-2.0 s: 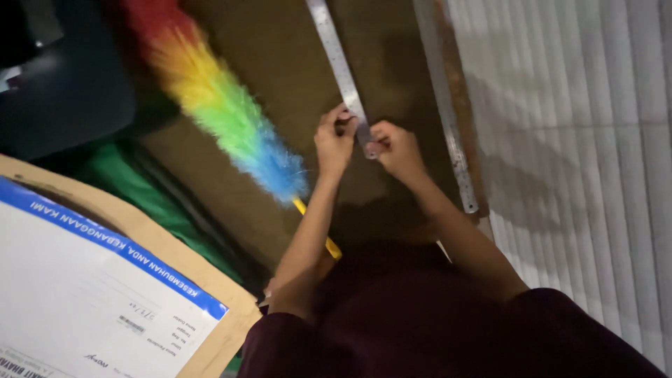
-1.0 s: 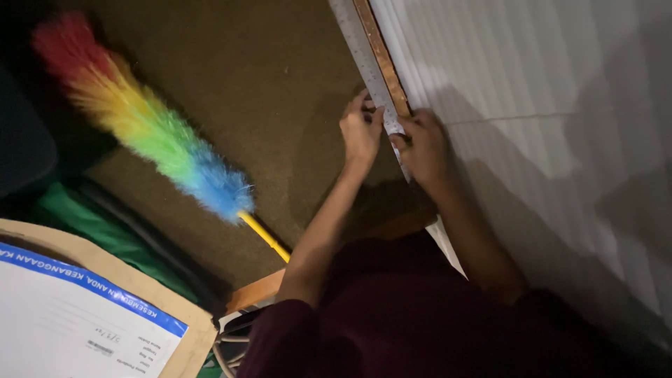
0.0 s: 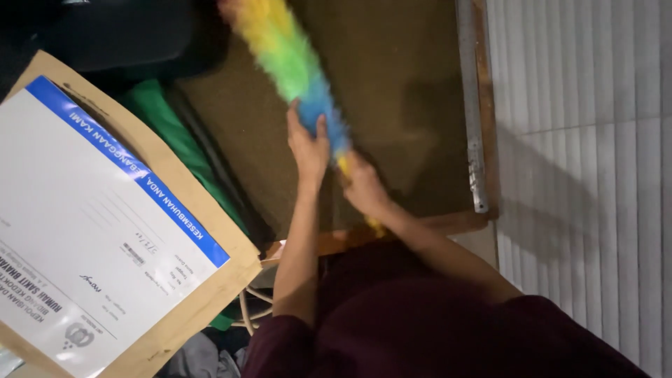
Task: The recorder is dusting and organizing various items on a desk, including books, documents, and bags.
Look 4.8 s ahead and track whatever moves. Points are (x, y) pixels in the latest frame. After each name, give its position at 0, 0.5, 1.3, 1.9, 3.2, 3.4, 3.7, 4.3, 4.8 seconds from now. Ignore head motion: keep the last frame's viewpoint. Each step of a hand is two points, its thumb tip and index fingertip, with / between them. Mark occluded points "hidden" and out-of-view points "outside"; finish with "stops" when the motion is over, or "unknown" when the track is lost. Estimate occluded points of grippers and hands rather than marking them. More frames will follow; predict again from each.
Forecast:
rainbow feather duster: (299, 79) (315, 76) (306, 152) (322, 151) (387, 16) (289, 36) (311, 38) (260, 83) (270, 80)
left hand: (321, 115)/(295, 96) (335, 109)/(326, 98) (327, 135)/(323, 128) (301, 181)/(298, 176) (271, 180)/(267, 171) (269, 176)/(266, 167) (258, 191)/(251, 183) (205, 253)/(173, 246) (207, 261)/(184, 250)
right hand: (340, 176)/(339, 151) (381, 167)/(375, 164) (399, 213)/(393, 210) (393, 219)/(385, 210) (388, 104)/(385, 108) (335, 125)/(334, 126) (334, 123)/(332, 127) (262, 193)/(257, 160) (227, 232)/(234, 215)

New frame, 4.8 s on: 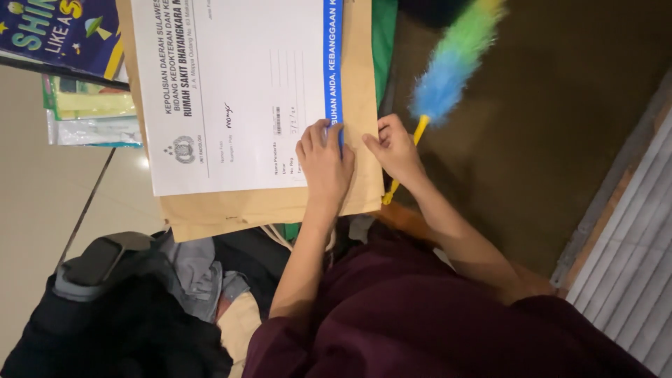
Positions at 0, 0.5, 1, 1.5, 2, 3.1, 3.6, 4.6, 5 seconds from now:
brown envelope with handwritten details: (265, 73) (265, 73) (262, 74) (264, 74) (319, 79) (528, 102) (571, 81) (562, 58) (566, 55)
left hand: (346, 147)/(339, 125) (349, 152)/(342, 129) (362, 159)/(344, 129) (349, 154)/(342, 130) (332, 150)/(334, 121) (419, 139)/(410, 115) (495, 119)/(495, 90) (509, 78)/(507, 44) (515, 76)/(535, 42)
right hand: (363, 137)/(375, 127) (365, 136)/(366, 122) (365, 130)/(365, 110) (360, 136)/(363, 111) (404, 126)/(407, 93) outside outside outside outside

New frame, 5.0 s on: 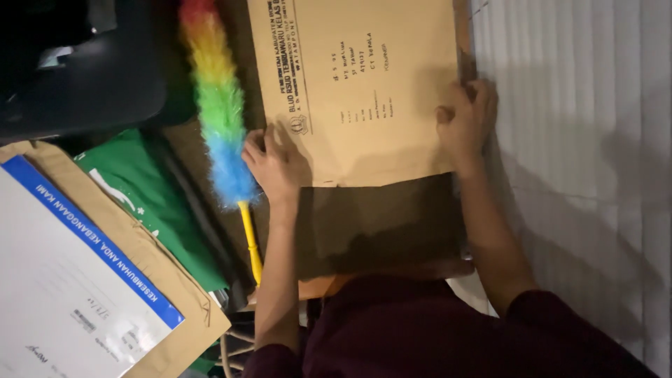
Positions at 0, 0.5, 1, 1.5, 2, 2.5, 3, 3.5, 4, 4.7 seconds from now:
rainbow feather duster: (220, 110) (267, 113) (422, 41) (417, 41) (313, 62) (233, 115) (225, 130) stops
brown X-ray envelope with white correction marks: hidden hidden hidden hidden hidden hidden (63, 316) (63, 316) (58, 318) (173, 230)
brown X-ray envelope with worn corners: (79, 294) (79, 294) (79, 294) (79, 294) (79, 294) (79, 294) (79, 294) (79, 294) (44, 296) (30, 287)
left hand: (285, 148)/(270, 124) (283, 173)/(275, 158) (295, 154)/(286, 141) (284, 168)/(276, 158) (268, 174)/(258, 164) (157, 260)/(141, 252) outside (207, 319)/(160, 304) (157, 325)/(131, 322) (184, 295)/(161, 290)
right hand: (442, 109)/(455, 84) (313, 220)/(312, 187) (417, 149)/(412, 149) (417, 147)/(414, 141) (346, 161)/(343, 140) (254, 224)/(251, 195) (181, 274)/(169, 255) (172, 251)/(172, 249) (137, 289)/(129, 271) (234, 223)/(227, 202)

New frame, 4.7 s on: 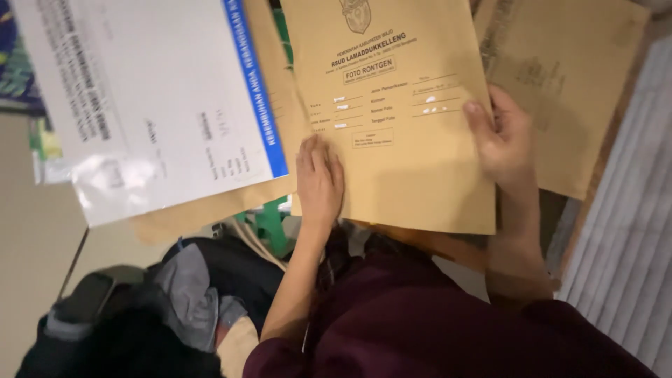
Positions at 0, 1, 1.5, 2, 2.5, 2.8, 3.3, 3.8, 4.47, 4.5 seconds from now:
rainbow feather duster: (405, 50) (405, 50) (405, 50) (430, 25) (482, 22) (650, 38) (537, 43) (515, 54) (432, 49) (427, 43)
brown X-ray envelope with white correction marks: (388, 89) (526, 80) (524, 53) stops
left hand: (335, 158)/(321, 142) (452, 99)/(444, 87) (454, 66)/(448, 51) (450, 65)/(451, 37) (474, 67)/(464, 48) (469, 141)/(462, 71) (474, 140)/(457, 73) (469, 137)/(453, 73) (394, 124)/(379, 95) (381, 122)/(366, 96)
right hand: (468, 105)/(464, 86) (610, 130)/(618, 119) (604, 97)/(624, 85) (601, 100)/(638, 80) (445, 140)/(453, 115) (567, 128)/(563, 127) (538, 145)/(542, 129) (509, 156)/(510, 151) (414, 138)/(418, 126) (405, 136)/(410, 124)

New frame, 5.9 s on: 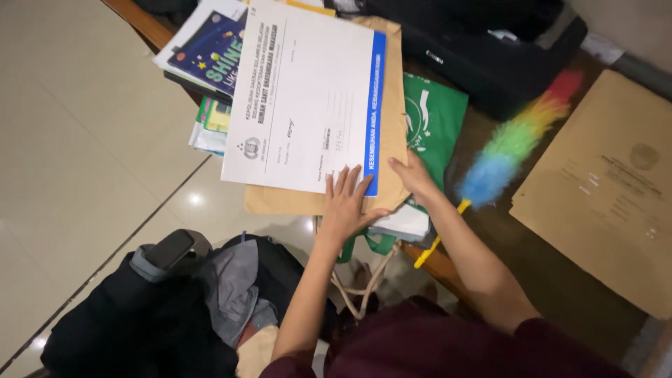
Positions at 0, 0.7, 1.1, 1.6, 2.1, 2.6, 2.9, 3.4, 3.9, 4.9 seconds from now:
rainbow feather duster: (509, 145) (509, 145) (509, 145) (509, 145) (509, 145) (509, 145) (509, 145) (509, 145) (506, 168) outside
brown X-ray envelope with worn corners: (336, 121) (387, 114) (453, 131) (545, 200) (590, 232) (587, 227) (588, 225) (601, 229) (597, 218) (597, 218)
left hand: (388, 211)/(369, 174) (375, 189)/(357, 166) (396, 188)/(387, 173) (457, 207)/(453, 198) (524, 222)/(529, 213) (540, 220)/(540, 207) (550, 214)/(542, 211) (568, 222)/(571, 200) (474, 206)/(487, 179) (535, 228)/(519, 196)
right hand: (390, 159)/(390, 149) (456, 162)/(449, 150) (539, 200)/(530, 190) outside/(667, 309) outside outside outside outside (594, 296)/(619, 279) (610, 320)/(606, 317)

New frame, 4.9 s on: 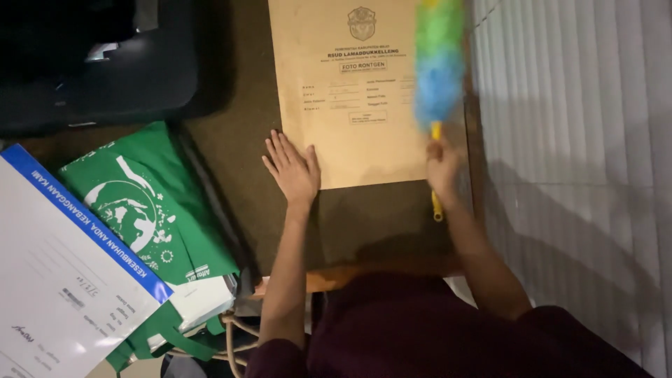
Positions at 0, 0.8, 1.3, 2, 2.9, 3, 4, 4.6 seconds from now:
rainbow feather duster: (441, 37) (369, 61) (267, 70) (241, 146) stops
white envelope with blue stripe: (37, 283) (37, 283) (37, 283) (37, 283) (70, 294) (70, 294) (335, 123) (376, 68)
left hand: (311, 148)/(279, 135) (305, 147)/(273, 134) (264, 188)/(248, 175) outside outside outside (281, 249)/(270, 224) (308, 160)/(301, 146)
right hand: (428, 147)/(424, 146) (400, 176)/(396, 177) (305, 191)/(304, 166) (206, 260)/(182, 247) (173, 294)/(160, 272) (170, 292)/(162, 271) (407, 174)/(411, 160) (447, 97)/(456, 79)

